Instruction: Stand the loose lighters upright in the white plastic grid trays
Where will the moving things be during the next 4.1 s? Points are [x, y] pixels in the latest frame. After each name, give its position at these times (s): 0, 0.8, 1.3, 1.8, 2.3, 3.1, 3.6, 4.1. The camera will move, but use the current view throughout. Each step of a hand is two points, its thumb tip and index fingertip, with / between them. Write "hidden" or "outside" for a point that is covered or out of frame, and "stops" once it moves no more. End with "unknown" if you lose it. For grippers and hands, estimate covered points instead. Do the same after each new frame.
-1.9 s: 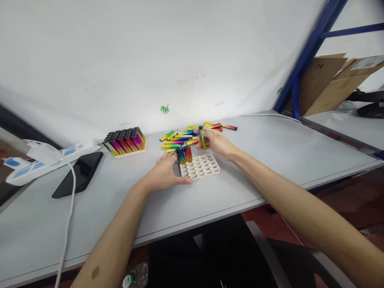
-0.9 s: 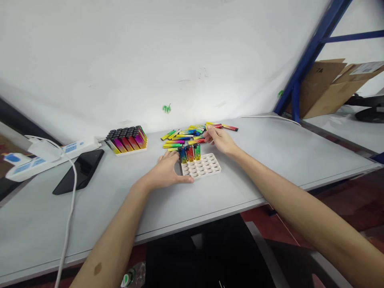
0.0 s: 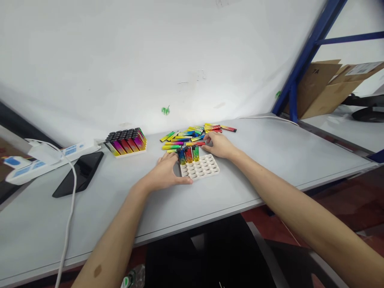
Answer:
white plastic grid tray: [200, 168] [201, 167] [201, 168] [201, 168] [201, 168] [198, 166] [198, 166] [193, 172]
red and gold lighter: [199, 144] [218, 139] [215, 134] [215, 135] [213, 135] [201, 148] [200, 150] [195, 155]
left hand: [194, 181]/[187, 160] [194, 181]/[186, 162] [195, 181]/[187, 161] [194, 181]/[186, 163] [194, 181]/[186, 162] [191, 178]/[182, 161] [192, 178]/[183, 160] [185, 185]/[177, 167]
right hand: [203, 147]/[204, 142] [211, 124]/[213, 129] [213, 121]/[215, 137] [212, 123]/[215, 137] [212, 125]/[211, 138] [199, 146]/[199, 145] [199, 151]/[196, 149] [194, 149]/[189, 147]

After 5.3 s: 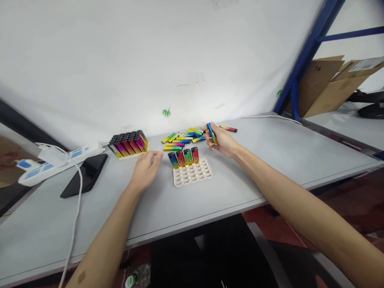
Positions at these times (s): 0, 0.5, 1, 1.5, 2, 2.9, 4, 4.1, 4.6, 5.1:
blue and gold lighter: [212, 134] [217, 131] [216, 132] [205, 140] [202, 152] stops
blue and gold lighter: [200, 139] [200, 139] [200, 139] hidden hidden [204, 141] [219, 131] [221, 130] stops
left hand: [162, 154]/[162, 156] [165, 162]/[162, 159] stops
right hand: [207, 120]/[206, 130] [215, 121]/[219, 133] [214, 122]/[218, 135] [201, 131]/[200, 139] [200, 149]/[201, 149] [206, 143]/[205, 139] [220, 112]/[215, 132] [221, 115]/[222, 133] [219, 119]/[222, 134] [220, 114]/[213, 127]

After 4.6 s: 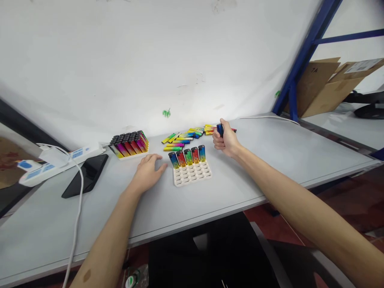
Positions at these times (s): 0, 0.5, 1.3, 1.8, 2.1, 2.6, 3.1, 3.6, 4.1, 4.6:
blue and gold lighter: [220, 130] [218, 128] [177, 162] stops
red and gold lighter: hidden hidden hidden hidden hidden [215, 133] [220, 126] [224, 127] stops
right hand: [218, 119]/[222, 134] [219, 115]/[213, 128] [175, 166]/[172, 157] [171, 165]/[173, 159] [207, 123]/[204, 121] [216, 139]/[216, 135] [217, 121]/[219, 122] [224, 114]/[224, 129] stops

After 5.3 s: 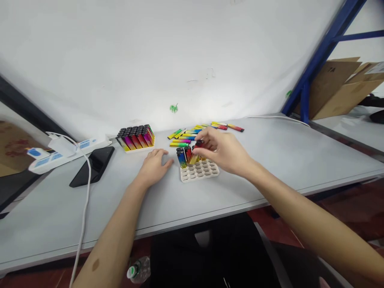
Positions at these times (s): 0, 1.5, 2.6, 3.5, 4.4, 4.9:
red and gold lighter: [196, 152] [189, 157] stops
red and gold lighter: hidden [233, 130] [232, 129] [228, 127] [197, 156] [196, 156]
right hand: [193, 152]/[196, 143] [227, 123]/[233, 123] [231, 119]/[233, 130] [227, 118]/[223, 123] [195, 161]/[196, 151] [195, 153]/[199, 150]

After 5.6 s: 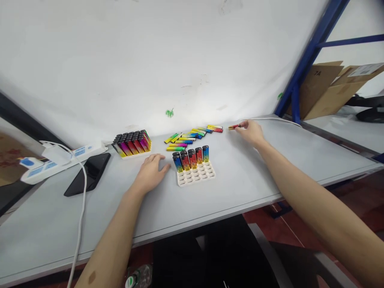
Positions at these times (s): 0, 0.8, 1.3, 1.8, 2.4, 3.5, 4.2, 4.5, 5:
red and gold lighter: [236, 126] [234, 129] [232, 130] [230, 130] [214, 142] [200, 157] stops
red and gold lighter: [215, 129] [215, 129] [215, 129] [215, 129] [215, 129] [215, 129] [216, 130] [231, 126] [214, 139]
right hand: [236, 129]/[240, 127] [232, 118]/[234, 131] [231, 118]/[232, 133] [232, 120]/[227, 131] [214, 139]/[216, 130] [201, 152]/[201, 151] [221, 133]/[223, 132] [233, 119]/[232, 119] [213, 140]/[216, 140]

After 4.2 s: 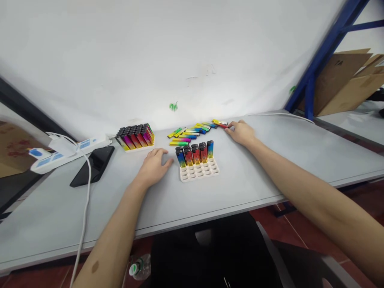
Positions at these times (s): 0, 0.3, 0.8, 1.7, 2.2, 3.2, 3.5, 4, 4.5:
red and gold lighter: [221, 126] [238, 122] [219, 135] [234, 125] [236, 123] [225, 140] [215, 150] [212, 151] [211, 152]
right hand: [226, 129]/[228, 128] [240, 114]/[238, 115] [218, 136]/[221, 136] [233, 111]/[235, 127] [236, 110]/[236, 126] [224, 138]/[225, 135] [211, 152]/[216, 146] [209, 155]/[218, 148] [227, 131]/[226, 129]

